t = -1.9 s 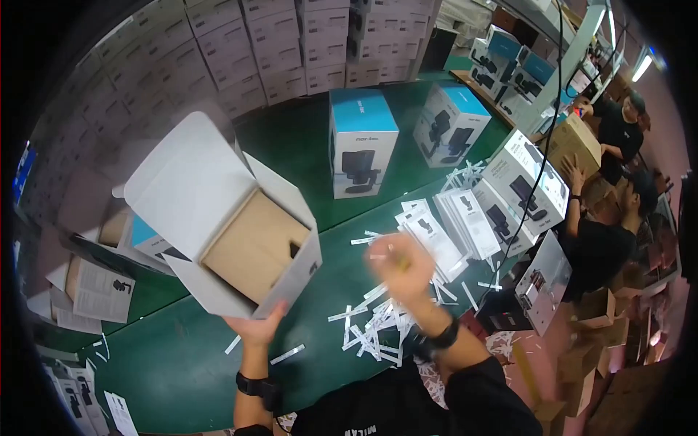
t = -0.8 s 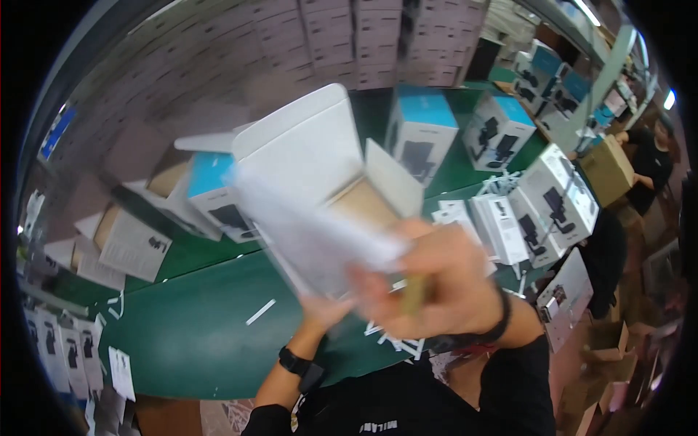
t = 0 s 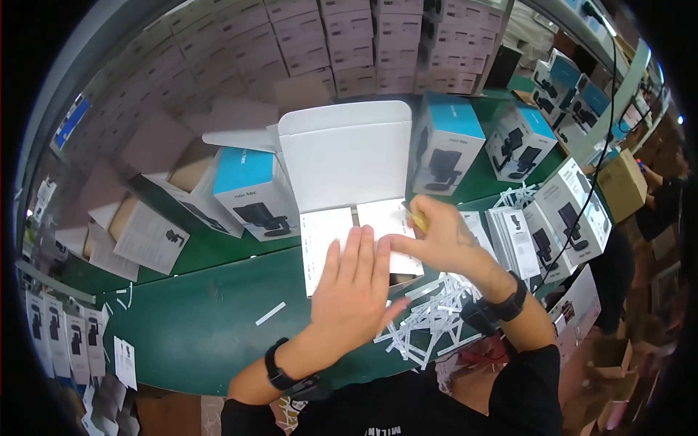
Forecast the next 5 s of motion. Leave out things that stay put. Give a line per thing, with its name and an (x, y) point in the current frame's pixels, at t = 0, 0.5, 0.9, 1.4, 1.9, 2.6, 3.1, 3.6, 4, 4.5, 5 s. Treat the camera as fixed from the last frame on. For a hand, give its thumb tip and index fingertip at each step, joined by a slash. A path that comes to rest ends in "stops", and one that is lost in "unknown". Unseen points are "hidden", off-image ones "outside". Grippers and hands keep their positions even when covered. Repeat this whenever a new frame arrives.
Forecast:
white and blue Nor-tec box: (358, 240) (381, 230) (329, 246) (315, 255) (306, 281) (320, 301) (305, 300) (303, 273) (274, 258) (271, 241) (206, 262)
yellow utility knife: (418, 220) (438, 208) (366, 217) (399, 247) (440, 285) (495, 252) (426, 268) (419, 277) (413, 285) (406, 293) (422, 126)
white tape backing strip: (408, 231) (408, 231) (336, 217) (326, 184) (399, 284) hidden hidden hidden hidden hidden hidden
white tape backing strip: hidden hidden hidden hidden (364, 282) (438, 242) (395, 184) hidden hidden hidden hidden
left hand: (399, 298)/(383, 242) (396, 288)/(379, 248) (406, 280)/(391, 269) (402, 276)/(393, 265) (351, 277)/(399, 286) (374, 286)/(388, 294) (343, 290)/(349, 289) (305, 289)/(285, 263) (330, 309)/(323, 300) (344, 311)/(318, 300) (217, 298)/(183, 280)
right hand: (394, 234)/(416, 228) (424, 203)/(434, 201) (348, 215)/(363, 217) (339, 139)/(351, 137) (426, 274)/(424, 261) (502, 241)/(490, 227) (396, 281)/(396, 251) (386, 285)/(398, 263) (391, 289)/(398, 272) (367, 301)/(390, 275) (404, 120)/(420, 99)

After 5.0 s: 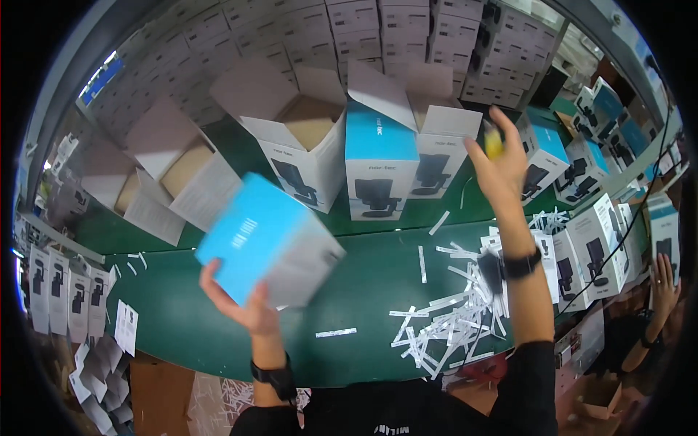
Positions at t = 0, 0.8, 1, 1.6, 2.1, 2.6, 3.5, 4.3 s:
white and blue Nor-tec box: (269, 245) (315, 156) stops
white and blue Nor-tec box: (440, 148) (376, 260) (335, 280) (401, 250) (408, 234) (453, 258) (450, 259) (459, 259)
yellow utility knife: (492, 142) (551, 294) (526, 267) (601, 305) (524, 259) (564, 261) hidden hidden
white instruction leaflet: hidden (556, 253) (542, 260) (572, 251) (483, 226) hidden hidden hidden
left hand: (259, 282)/(218, 256) (375, 337)/(377, 307) (348, 339)/(347, 316) (399, 317)/(400, 287) (425, 302)/(385, 246) (406, 309)/(408, 242) (472, 308)/(472, 274) (492, 298)/(492, 287)
right hand: (476, 132)/(494, 115) (535, 267)/(547, 262) (522, 266)/(533, 255) (597, 277)/(600, 287) (489, 238)/(532, 186) (549, 238)/(552, 247) (501, 271)/(513, 274) (492, 163)/(493, 184)

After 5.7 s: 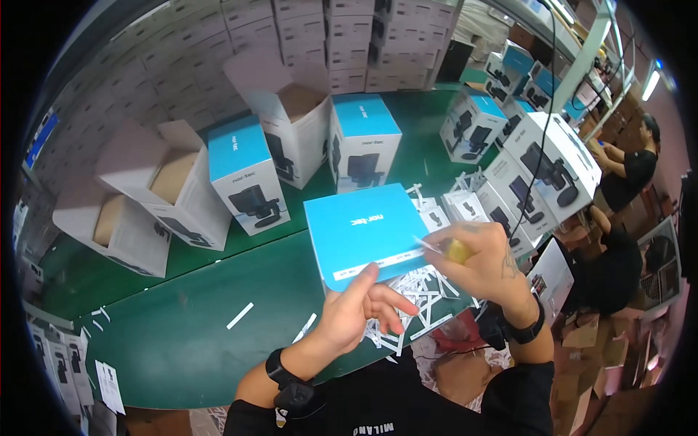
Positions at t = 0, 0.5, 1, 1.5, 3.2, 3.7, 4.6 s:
white and blue Nor-tec box: (365, 237) (368, 245) (356, 247) (342, 250) (364, 241) (365, 244) (334, 233)
yellow utility knife: (452, 251) (436, 257) (428, 258) (420, 258) hidden (479, 246) (414, 255)
white tape backing strip: (377, 264) (377, 264) (377, 264) (377, 264) (387, 268) (494, 217) (420, 234)
left hand: (369, 264)/(404, 286) (396, 277)/(407, 304) (381, 282)/(390, 310) (366, 284)/(377, 312) (390, 272)/(400, 303) (370, 276)/(380, 301) (320, 281)/(311, 254)
right hand: (429, 265)/(431, 244) (443, 262)/(441, 226) (424, 269)/(408, 250) (430, 264)/(431, 216) (432, 262)/(420, 239) (454, 250)/(496, 190) (382, 267)/(410, 213)

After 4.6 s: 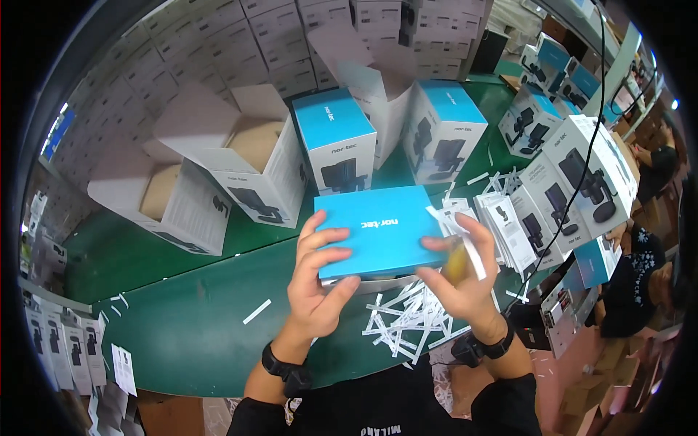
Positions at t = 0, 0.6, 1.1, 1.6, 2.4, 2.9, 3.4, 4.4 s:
white and blue Nor-tec box: (377, 234) (376, 233) (428, 237) (432, 238) (419, 230) (382, 147) (445, 143) (445, 143)
white and blue Nor-tec box: (384, 109) (384, 109) (384, 109) (384, 109) (413, 72) (315, 33) (252, 157) (340, 236)
white and blue Nor-tec box: (258, 163) (258, 163) (258, 163) (239, 270) (153, 310) stops
yellow utility knife: (456, 262) (484, 262) (498, 262) (466, 281) hidden hidden hidden hidden
white instruction leaflet: (507, 229) (507, 229) (507, 229) (507, 229) hidden hidden hidden (403, 217)
white tape backing strip: (464, 240) (476, 287) hidden hidden hidden hidden hidden hidden
left hand: (358, 283)/(351, 254) (378, 293)/(355, 273) (341, 230)/(262, 206) (276, 328)/(246, 309) (399, 302)/(330, 240) (435, 206)/(383, 167) (336, 195)/(264, 183) (390, 293)/(340, 248)
right hand: (422, 272)/(456, 217) (409, 283)/(437, 260) (484, 256)/(517, 223) (446, 279)/(466, 249) (427, 81)/(426, 61) (357, 22)/(348, 19) (264, 116)/(258, 105) (421, 249)/(443, 256)

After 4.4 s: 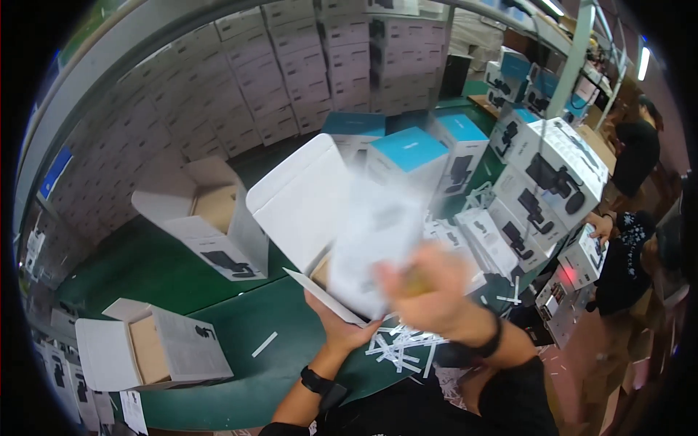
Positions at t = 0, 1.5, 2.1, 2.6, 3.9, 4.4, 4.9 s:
white and blue Nor-tec box: (325, 267) (343, 262) (345, 260) (321, 261) (355, 269) (369, 268) (358, 263)
yellow utility knife: hidden (404, 232) (405, 251) hidden (432, 273) (433, 276) (434, 262)
white tape backing strip: hidden hidden hidden hidden (384, 287) (384, 287) (358, 269)
left hand: (380, 315)/(328, 279) (381, 310)/(352, 280) (387, 304)/(360, 285) (390, 302)/(389, 291) (382, 333)/(387, 329) (391, 299)/(407, 312) (364, 295)/(380, 305)
right hand: (392, 267)/(412, 270) (404, 236)/(413, 225) (383, 253)/(396, 250) (315, 275)/(328, 267) (421, 274)/(413, 247) (432, 283)/(430, 248) (429, 255)/(426, 229)

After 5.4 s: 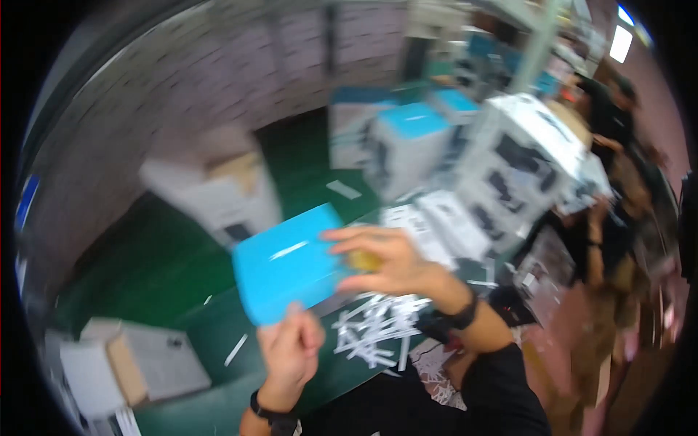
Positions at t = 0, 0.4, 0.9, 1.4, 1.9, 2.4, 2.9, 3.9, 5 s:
white and blue Nor-tec box: (291, 263) (293, 271) (301, 259) (300, 272) (296, 270) (297, 267) (310, 262) (238, 243) (240, 170)
white and blue Nor-tec box: (229, 194) (229, 194) (229, 194) (229, 194) (229, 194) (229, 194) (229, 194) (229, 194) (269, 273)
yellow utility knife: (363, 261) (371, 282) (351, 298) hidden hidden hidden hidden (355, 145) (426, 238)
left hand: (289, 306)/(303, 308) (280, 314)/(254, 290) (287, 318)/(273, 304) (320, 324)/(301, 310) (310, 315)/(287, 299) (301, 319)/(275, 292) (306, 321)/(288, 285) (258, 270)/(195, 256) (293, 334)/(237, 301)
right hand: (345, 290)/(339, 248) (340, 293)/(347, 268) (331, 301)/(342, 280) (343, 314)/(345, 294) (341, 308)/(343, 278) (346, 300)/(347, 270) (352, 289)/(359, 252) (315, 146)/(325, 143) (422, 246)/(436, 219)

